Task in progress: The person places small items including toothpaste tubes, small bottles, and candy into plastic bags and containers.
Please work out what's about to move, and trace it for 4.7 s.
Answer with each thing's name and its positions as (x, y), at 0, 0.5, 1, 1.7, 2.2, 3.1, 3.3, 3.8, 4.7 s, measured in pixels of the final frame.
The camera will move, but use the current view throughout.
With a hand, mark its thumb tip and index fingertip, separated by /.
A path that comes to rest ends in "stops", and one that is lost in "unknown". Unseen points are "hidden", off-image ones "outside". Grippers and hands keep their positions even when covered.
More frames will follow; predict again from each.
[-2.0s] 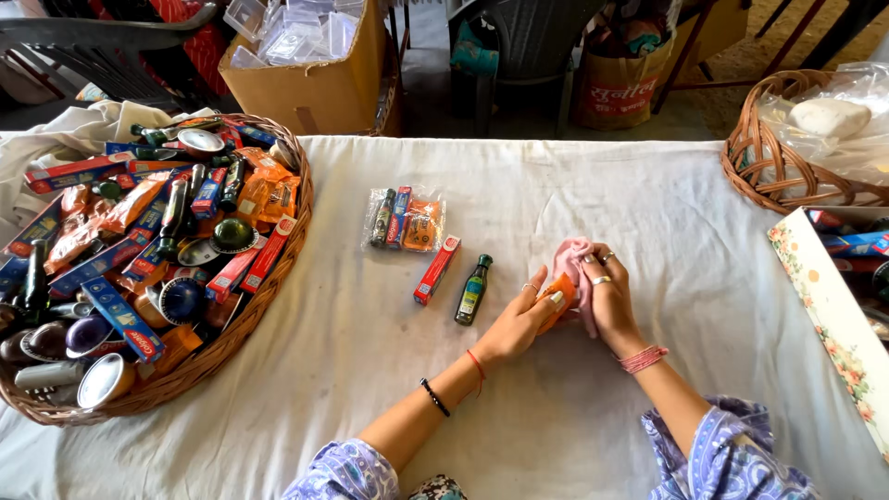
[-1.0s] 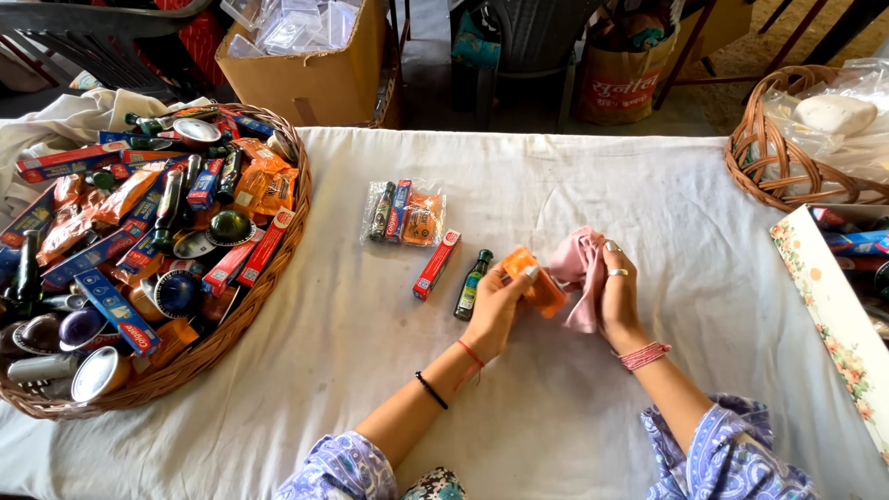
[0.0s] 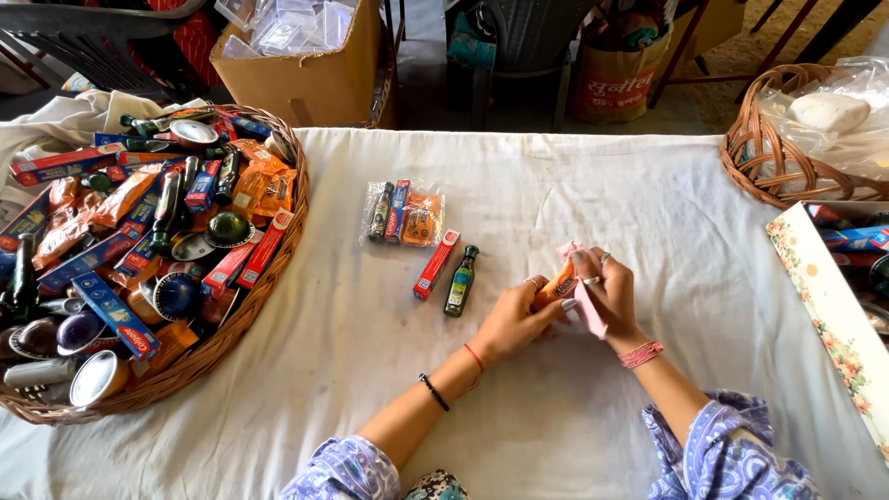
orange soap packet: (556, 287) (565, 290) (547, 251) (542, 254) (538, 256) (530, 258) (517, 258) (544, 260) (527, 281)
pink cloth: (583, 293) (595, 278) (519, 259) (522, 257) (511, 269) (508, 287) (525, 302) (560, 288) (611, 289)
small dark green bottle: (460, 282) (460, 282) (460, 282) (460, 282) (460, 282) (460, 282) (460, 282) (460, 282) (555, 261)
left hand: (566, 304)/(557, 301) (562, 309)/(560, 301) (530, 303)/(545, 280) (499, 249)/(546, 246) (489, 248)/(540, 253) (465, 240)/(536, 261) (463, 238)/(522, 242) (541, 280)/(535, 278) (520, 300)/(496, 256)
right hand: (575, 255)/(570, 267) (597, 244)/(577, 268) (542, 291)/(522, 258) (543, 302)/(521, 262) (520, 303)/(502, 267) (533, 314)/(507, 286) (549, 306)/(535, 307) (562, 260)/(564, 271) (611, 246)/(609, 258)

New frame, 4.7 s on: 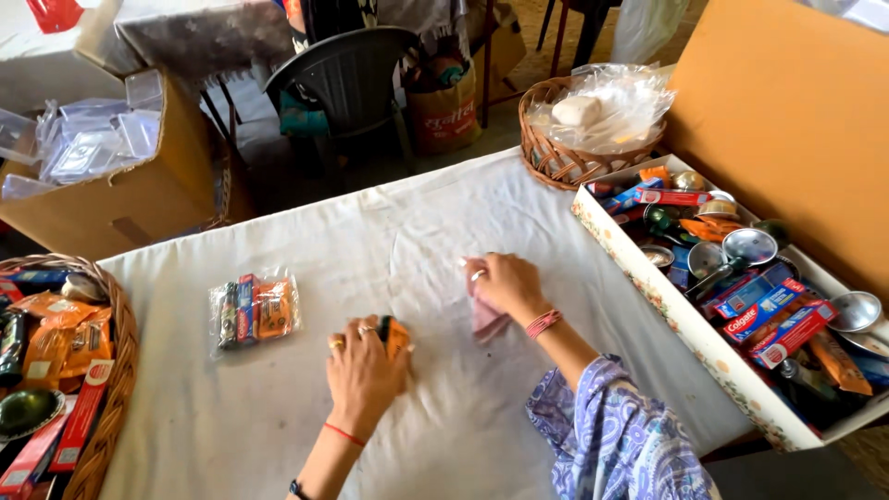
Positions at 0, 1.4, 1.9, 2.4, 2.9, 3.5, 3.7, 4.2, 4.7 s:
orange soap packet: (397, 337) (420, 330) (421, 330) (419, 334) (425, 328) (416, 351) stops
pink cloth: (485, 308) (544, 282) stops
red and blue toothpaste box: hidden hidden hidden hidden hidden hidden (400, 336) (384, 363) (384, 363)
small dark green bottle: (382, 331) hidden hidden hidden hidden hidden (409, 337) (398, 375) (398, 375)
clear plastic bag: hidden (636, 105) (658, 91) (665, 78) (654, 83) (471, 175) (414, 245) (394, 312) (390, 339)
left hand: (407, 351)/(371, 317) (427, 341)/(406, 307) (427, 339)/(407, 309) (420, 338)/(404, 314) (428, 338)/(410, 307) (435, 332)/(391, 300) (425, 334)/(393, 304) (373, 340)/(377, 320) (350, 327)/(360, 324)
right hand: (474, 268)/(479, 278) (593, 134)/(599, 132) (667, 110)/(663, 103) (679, 85)/(683, 69) (678, 74)/(676, 64) (524, 158)/(529, 151) (468, 253)/(472, 247) (436, 307)/(442, 311) (422, 320)/(428, 321)

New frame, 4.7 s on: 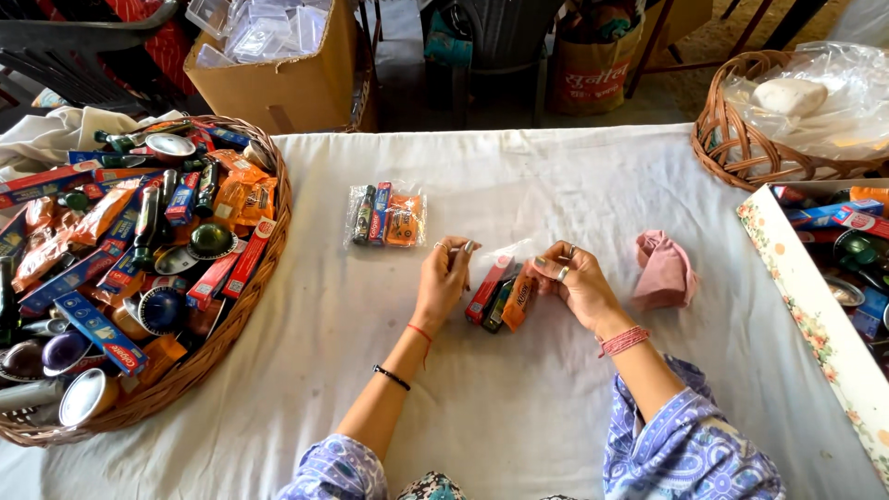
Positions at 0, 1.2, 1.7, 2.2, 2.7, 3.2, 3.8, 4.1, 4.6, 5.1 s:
orange soap packet: (520, 299) (543, 285) (588, 273) stops
red and blue toothpaste box: (488, 289) (538, 258) (545, 243) stops
small dark green bottle: (500, 304) (538, 271) (546, 261) (548, 263) (584, 236) (577, 228) (567, 255) (552, 271) (526, 288) (517, 310)
clear plastic bag: (500, 269) (489, 260) (553, 316) (549, 313) (536, 298) (542, 310) (559, 317) (553, 324) (553, 326) (545, 325)
left hand: (466, 246)/(474, 247) (461, 245)/(476, 243) (516, 287)/(529, 297) (511, 281)/(525, 287) (504, 273)/(519, 286) (515, 282)/(524, 293) (513, 281)/(531, 291) (525, 294)/(539, 300) (532, 301)/(538, 311) (525, 292)/(544, 294)
right hand: (539, 261)/(542, 264) (528, 289)/(533, 248) (572, 249)/(597, 236) (556, 259)/(582, 244) (613, 230)/(622, 218) (614, 224)/(627, 212) (602, 232)/(604, 214) (579, 245)/(573, 226) (547, 268)/(545, 255) (536, 278)/(533, 269)

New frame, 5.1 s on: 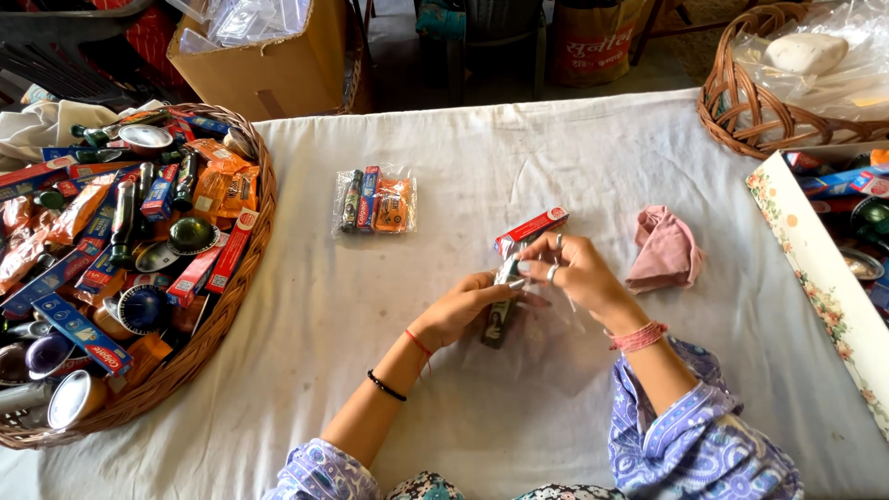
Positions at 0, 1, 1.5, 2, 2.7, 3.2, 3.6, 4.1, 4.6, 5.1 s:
red and blue toothpaste box: (531, 229) (531, 229) (542, 211) (627, 190) (588, 220) (552, 262) (540, 273) (524, 285) (523, 301) (520, 302)
clear plastic bag: (535, 317) (536, 300) (544, 297) (548, 304) (547, 305) (546, 306) (545, 306) (537, 302) stops
left hand: (513, 285)/(533, 285) (504, 287)/(520, 287) (512, 294)/(530, 289) (517, 296)/(535, 290) stops
right hand: (524, 269)/(522, 260) (592, 209)/(584, 193) (568, 233)/(573, 217) (608, 207)/(674, 157) (585, 224)/(622, 171) (571, 235)/(574, 217) (555, 244)/(558, 232) (547, 255)/(553, 245) (540, 262)/(552, 264) (584, 245)/(574, 229)

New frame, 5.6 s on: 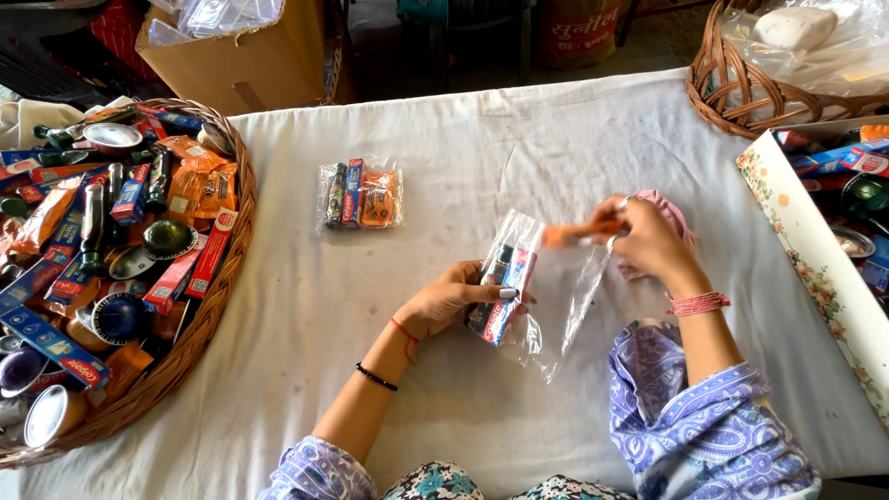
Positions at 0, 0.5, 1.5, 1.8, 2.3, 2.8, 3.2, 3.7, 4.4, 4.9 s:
orange soap packet: (579, 231) (582, 217) (550, 271) (534, 271) (522, 253) (535, 263) (524, 267) (519, 269) stops
red and blue toothpaste box: (508, 297) (510, 291) (509, 283) (498, 262) (489, 246) (501, 256) (493, 257) stops
small dark green bottle: (489, 289) (488, 285) (487, 277) (477, 261) (469, 250) (477, 260) (470, 260) stops
clear plastic bag: (536, 293) (534, 288) (529, 273) (513, 260) (505, 245) (508, 249) (503, 249) (496, 247) (497, 255) (501, 257)
left hand: (508, 295)/(521, 282) (511, 289)/(520, 277) (508, 279)/(515, 265) (498, 267)/(501, 253) (458, 234)/(477, 230) (453, 228)/(458, 205) (447, 226)/(447, 223) (440, 229)/(449, 209) (444, 231)/(449, 216) (448, 236)/(450, 230)
right hand: (590, 241)/(583, 220) (600, 211)/(599, 192) (565, 255)/(541, 230) (561, 247)/(557, 187) (553, 262)/(541, 248) (555, 230)/(549, 220) (559, 220)/(549, 220) (559, 216)/(541, 214) (548, 231)/(537, 219) (546, 236)/(541, 223)

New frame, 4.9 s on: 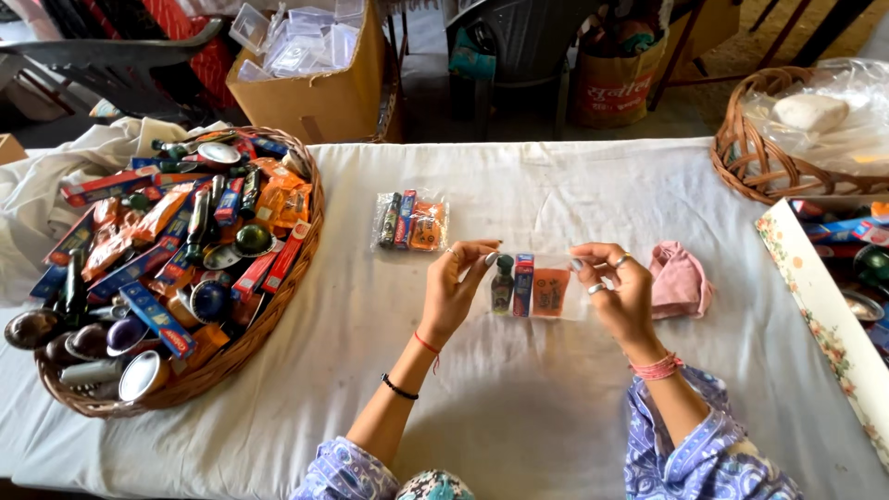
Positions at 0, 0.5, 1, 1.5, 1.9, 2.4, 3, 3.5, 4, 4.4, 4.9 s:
orange soap packet: (550, 292) (539, 319) (540, 323) (524, 288) (512, 261) (498, 230) (494, 222) stops
red and blue toothpaste box: (522, 285) (514, 307) (515, 317) (519, 315) (503, 272) (486, 229) (473, 217) stops
small dark green bottle: (501, 285) (493, 310) (495, 316) (498, 314) (484, 272) (468, 229) (457, 216) stops
clear plastic bag: (533, 283) (520, 309) (522, 318) (511, 313) (499, 271) (483, 229) (478, 219) stops
orange soap packet: hidden hidden hidden hidden hidden hidden outside outside outside outside (561, 360)
left hand: (488, 259)/(490, 253) (478, 261)/(486, 254) (486, 273)/(484, 271) (474, 273)/(472, 258) (437, 254)/(438, 240) (428, 254)/(438, 245) (413, 244)/(421, 240) (420, 242)/(426, 239) (426, 243)/(431, 241) (439, 242)/(436, 235) (541, 311)/(559, 304)
right hand: (578, 266)/(574, 254) (566, 269)/(562, 263) (559, 284)/(558, 273) (502, 360)/(494, 299) (486, 307)/(480, 254) (465, 263)/(465, 209) (582, 265)/(585, 257) outside outside outside (538, 283)/(530, 269)

